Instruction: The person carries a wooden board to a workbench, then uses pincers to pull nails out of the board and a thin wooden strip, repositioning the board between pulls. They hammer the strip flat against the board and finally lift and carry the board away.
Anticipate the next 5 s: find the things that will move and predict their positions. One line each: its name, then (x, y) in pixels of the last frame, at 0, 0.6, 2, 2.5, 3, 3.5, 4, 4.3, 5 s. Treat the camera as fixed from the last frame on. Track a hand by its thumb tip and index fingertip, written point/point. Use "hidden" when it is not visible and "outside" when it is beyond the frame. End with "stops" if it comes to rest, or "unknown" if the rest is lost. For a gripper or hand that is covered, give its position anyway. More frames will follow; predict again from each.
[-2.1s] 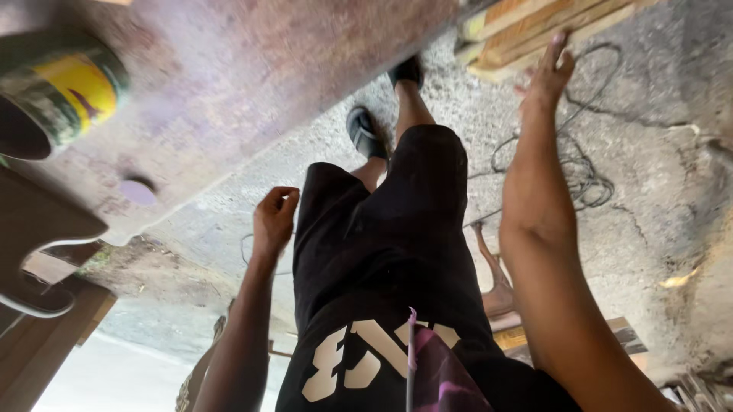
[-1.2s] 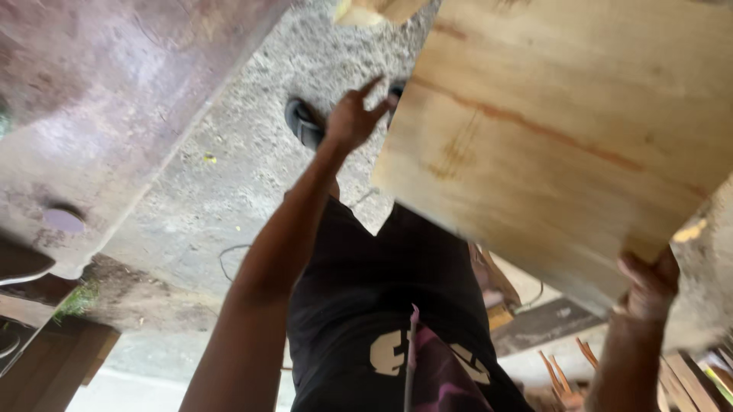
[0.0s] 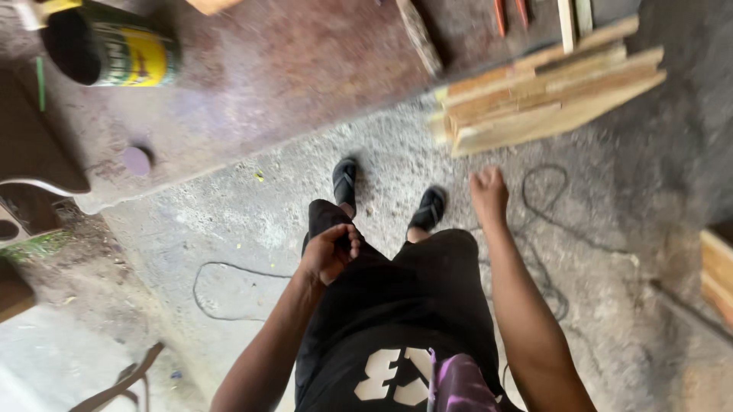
wooden board with a pink streak and pale edge: (212, 6) (212, 6) outside outside (294, 33) (312, 25) (334, 47) (338, 48) (325, 56)
orange-handled pincers: (511, 11) (511, 11) (503, 9) outside (443, 25) (361, 114) (372, 151) (371, 141) (372, 145)
thin wooden strip with a broken end: hidden outside outside outside outside (285, 8) (299, 40) (304, 42) (288, 51)
left hand: (340, 229)/(348, 232) (200, 114)/(208, 112) outside outside (259, 65)/(276, 34) (306, 75)/(296, 25) (332, 129)/(316, 69) (338, 132)/(323, 71) (334, 140)/(322, 76)
right hand: (468, 165)/(484, 156) (437, 119)/(454, 113) (478, 30)/(495, 13) (477, 36)/(477, 25) (441, 74)/(436, 56) (335, 148)/(327, 136) (351, 184)/(345, 172) (352, 163)/(349, 158) (343, 177)/(334, 168)

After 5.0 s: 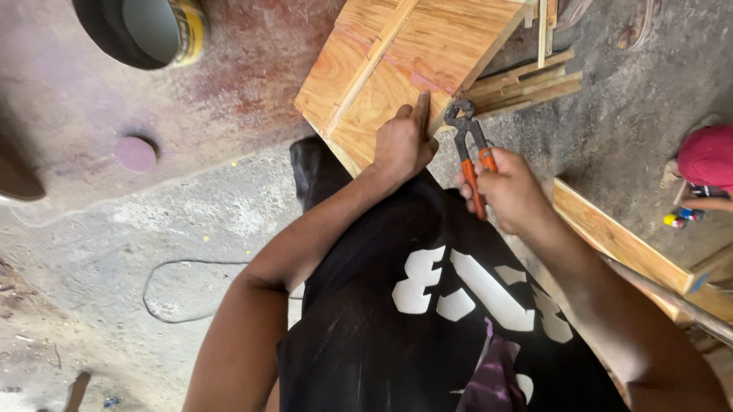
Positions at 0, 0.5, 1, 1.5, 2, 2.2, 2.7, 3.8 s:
wooden board with a pink streak and pale edge: (401, 66) (391, 48) (386, 42) (345, 93) (348, 99) stops
orange-handled pincers: (472, 149) (455, 126) (433, 117) (442, 110) (409, 122) (415, 123) (472, 106) (356, 166)
thin wooden strip with a broken end: (373, 59) (365, 43) (368, 30) (372, 71) (373, 78) stops
left hand: (430, 143)/(423, 90) (427, 118)/(412, 64) (394, 128)/(407, 75) (348, 163)/(368, 138) (385, 88)/(386, 100) (345, 66)/(350, 81) (220, 134)/(233, 134) (236, 86)/(221, 61)
right hand: (477, 176)/(473, 170) (458, 169)/(457, 159) (442, 153)/(436, 136) (459, 148)/(459, 132) (436, 148)/(435, 139) (434, 152)/(438, 143) (459, 125)/(464, 121) (337, 182)/(345, 179)

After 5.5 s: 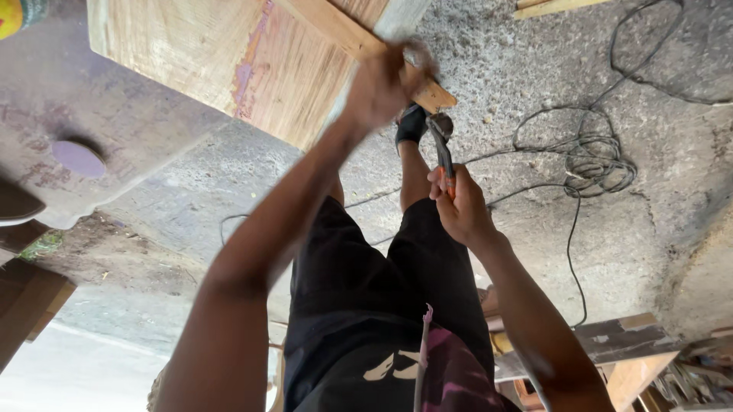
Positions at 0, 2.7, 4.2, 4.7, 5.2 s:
wooden board with a pink streak and pale edge: (258, 51) (262, 67) hidden hidden hidden
orange-handled pincers: (444, 157) (427, 145) (435, 53) (415, 60) (424, 62)
thin wooden strip with a broken end: (349, 37) (368, 62) (235, 25) stops
left hand: (418, 54)/(420, 48) (378, 5)/(355, 10) unknown
right hand: (444, 194)/(439, 183) (428, 187)/(428, 181) (453, 65)/(452, 69) (436, 90)/(439, 83) (445, 98)/(445, 85)

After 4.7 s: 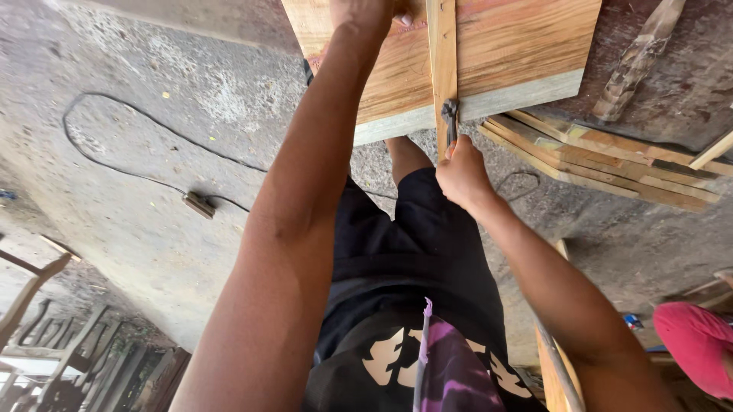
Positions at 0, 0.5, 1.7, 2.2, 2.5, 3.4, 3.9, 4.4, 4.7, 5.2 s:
wooden board with a pink streak and pale edge: hidden hidden (444, 45) (442, 28) (440, 17) (434, 20) (436, 11) (438, 2) outside outside
orange-handled pincers: (450, 128) (445, 129) (464, 86) (461, 75) (451, 80) (441, 103) (464, 47) (453, 65) (443, 87) (435, 41)
right hand: (449, 157)/(453, 155) (441, 162)/(446, 153) (476, 119)/(466, 103) (454, 108)/(463, 104) (446, 121)/(454, 114) (445, 145)/(443, 134) (467, 73)/(461, 69) (450, 111)/(458, 105) (443, 116)/(451, 101) (440, 89)/(438, 78)

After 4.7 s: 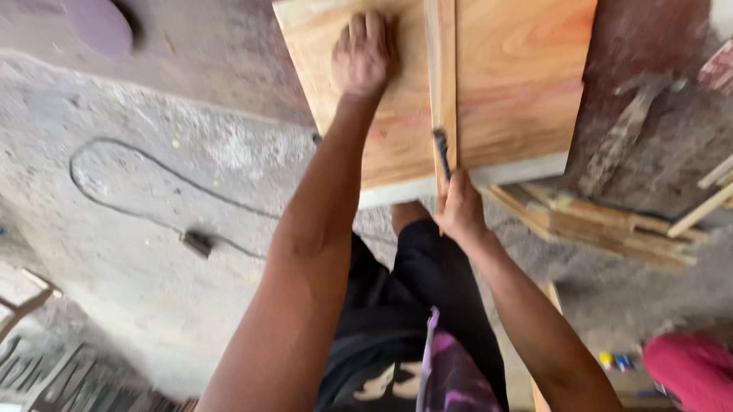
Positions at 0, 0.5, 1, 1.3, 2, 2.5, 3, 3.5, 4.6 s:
wooden board with a pink streak and pale edge: (441, 92) (438, 95) (437, 92) (439, 81) (452, 98) (463, 111) stops
orange-handled pincers: (443, 160) (437, 128) (470, 68) (467, 74) (433, 89) (444, 154) (476, 181) (453, 183) (628, 250)
thin wooden strip with a broken end: (442, 92) (442, 92) (442, 92) (442, 92) (437, 92) (432, 92) (434, 138) (426, 116) (668, 218)
left hand: (388, 10)/(377, 9) (415, 58)/(419, 73) (402, 23)/(397, 8) (405, 26)/(397, 23) unknown
right hand: (443, 185)/(450, 173) (441, 167)/(439, 158) (486, 93)/(476, 85) (463, 105)/(468, 106) (435, 136)/(443, 116) (456, 187)/(461, 173) (467, 206)/(475, 195) (450, 214)/(454, 199) (585, 253)/(592, 268)

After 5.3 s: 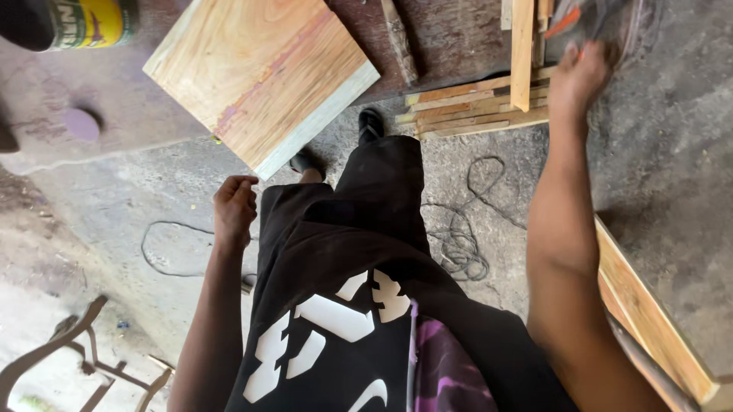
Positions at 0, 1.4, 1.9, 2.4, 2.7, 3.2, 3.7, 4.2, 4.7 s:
wooden board with a pink streak and pale edge: (263, 74) (263, 74) (263, 74) (263, 74) (263, 74) (263, 74) (256, 75) (244, 81) (243, 100)
orange-handled pincers: (578, 21) (238, 139) (235, 129) (217, 166) (252, 153) (403, 126) (461, 218) (484, 205) (482, 183)
thin wooden strip with a broken end: (522, 51) outside outside outside outside outside hidden hidden hidden
left hand: (248, 182)/(256, 182) (238, 129)/(252, 150) (237, 120)/(252, 142) (207, 148)/(231, 163) (251, 133)/(268, 139) (352, 121)/(345, 110) (382, 69)/(383, 48) (368, 100)/(367, 92) (349, 120)/(343, 85)
right hand: (568, 42)/(580, 45) (503, 81)/(532, 70) outside outside (304, 158)/(302, 130) (393, 149)/(396, 155) (444, 240)/(449, 243) (470, 228)/(472, 233) (469, 208)/(476, 208)

